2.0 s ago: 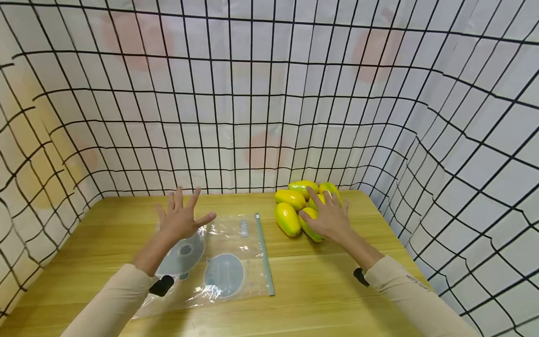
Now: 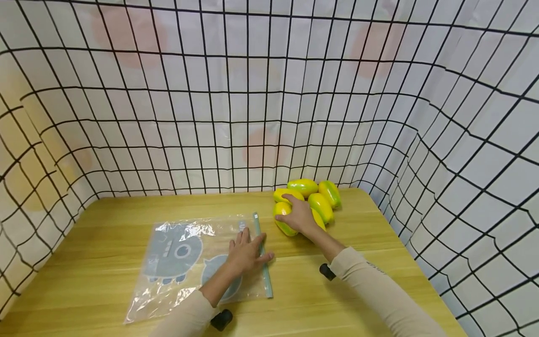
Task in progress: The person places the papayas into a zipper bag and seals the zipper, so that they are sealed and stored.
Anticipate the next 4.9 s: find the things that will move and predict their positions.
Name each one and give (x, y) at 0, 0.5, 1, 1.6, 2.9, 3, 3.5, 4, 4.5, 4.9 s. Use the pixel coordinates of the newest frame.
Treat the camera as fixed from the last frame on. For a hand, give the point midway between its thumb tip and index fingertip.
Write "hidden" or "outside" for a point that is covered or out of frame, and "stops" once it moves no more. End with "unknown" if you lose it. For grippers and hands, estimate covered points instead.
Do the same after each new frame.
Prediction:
clear zipper bag with blue cartoon print: (204, 261) (203, 262) (202, 262) (198, 262) (199, 254) (200, 254) (203, 251) stops
yellow-green papaya: (285, 219) (284, 219) (284, 219) (282, 220) (269, 217) (269, 217) (267, 220) (266, 224) (263, 227) (262, 229)
left hand: (272, 243) (268, 239) (259, 238) (256, 241) (253, 234) (253, 233) (253, 227) (249, 222) (248, 218) (244, 218)
right hand: (283, 205) (281, 206) (281, 207) (280, 208) (273, 204) (273, 204) (274, 207) (274, 212) (270, 217) (270, 220)

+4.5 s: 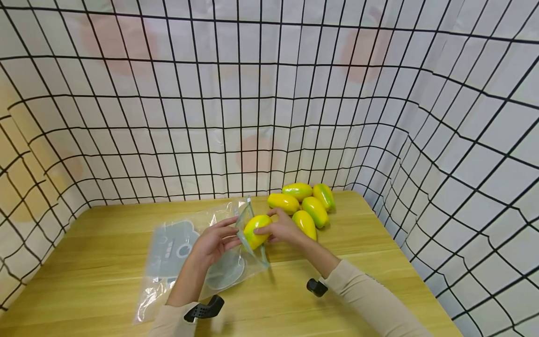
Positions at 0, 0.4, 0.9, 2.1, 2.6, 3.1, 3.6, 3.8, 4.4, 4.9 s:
clear zipper bag with blue cartoon print: (200, 254) (199, 254) (198, 254) (189, 260) (186, 258) stops
yellow-green papaya: (257, 232) (256, 234) (255, 235) (252, 236) (244, 236) (239, 237) (238, 237) (237, 238) (235, 240) (228, 243)
left hand: (242, 223) (238, 223) (236, 223) (226, 233) stops
right hand: (264, 222) (264, 224) (263, 225) (260, 225) (254, 228) (249, 230) (247, 230) (246, 231) (245, 234) (244, 237)

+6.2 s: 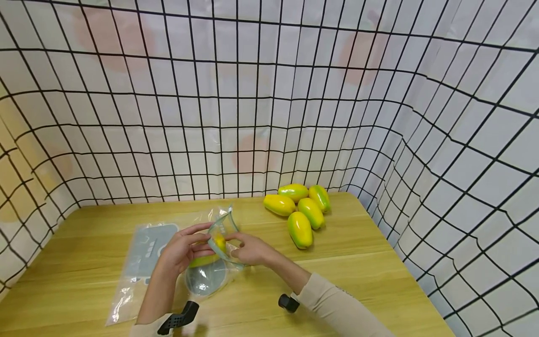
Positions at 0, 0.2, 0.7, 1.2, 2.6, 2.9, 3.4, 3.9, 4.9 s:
yellow-green papaya: (300, 229) (300, 229) (300, 229) (300, 229) (299, 230) (299, 229) (298, 229) (296, 223) (254, 220)
right hand: (231, 246) (231, 247) (237, 239) (264, 223) (309, 225) (307, 229) (307, 229) (305, 223) (266, 218)

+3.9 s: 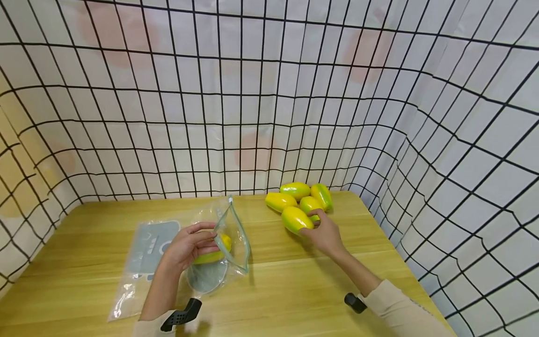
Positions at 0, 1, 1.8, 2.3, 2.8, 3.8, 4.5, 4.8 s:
yellow-green papaya: (298, 222) (257, 218) (240, 224) (236, 226) (231, 226) (221, 222) (216, 221) (213, 221)
right hand: (307, 222) (269, 216) (251, 220) (246, 222) (241, 224) (235, 225) stops

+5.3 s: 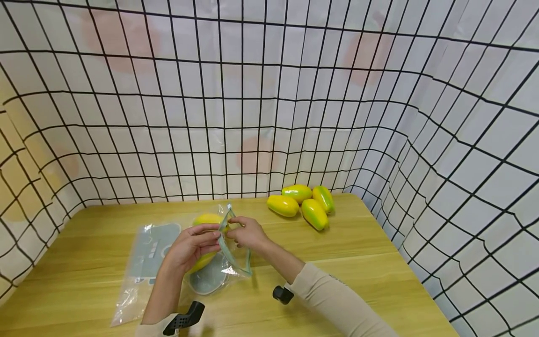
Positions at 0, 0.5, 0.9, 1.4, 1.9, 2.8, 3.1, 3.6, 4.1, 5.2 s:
yellow-green papaya: (315, 214) (315, 214) (315, 214) (315, 214) (313, 211) (315, 212) (315, 213) (315, 213) (317, 210) (285, 206)
right hand: (231, 227) (244, 222) (271, 221) (298, 217) (315, 210) (326, 215) (325, 217) (325, 216) (327, 212) (297, 205)

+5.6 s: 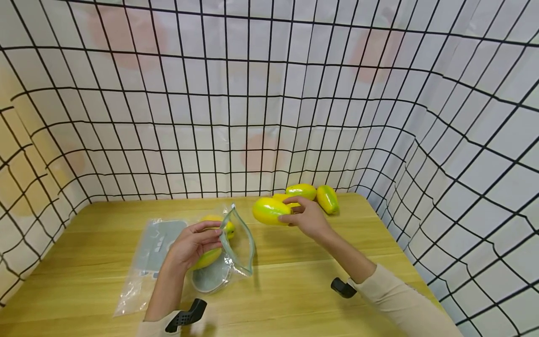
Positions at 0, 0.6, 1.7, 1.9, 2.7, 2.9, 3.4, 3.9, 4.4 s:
yellow-green papaya: (272, 212) (253, 233) (242, 248) (240, 250) (233, 256) (232, 259) (225, 262) (222, 264) (218, 266)
right hand: (285, 209) (265, 227) (253, 242) (252, 244) (248, 248) (247, 249) (244, 252) stops

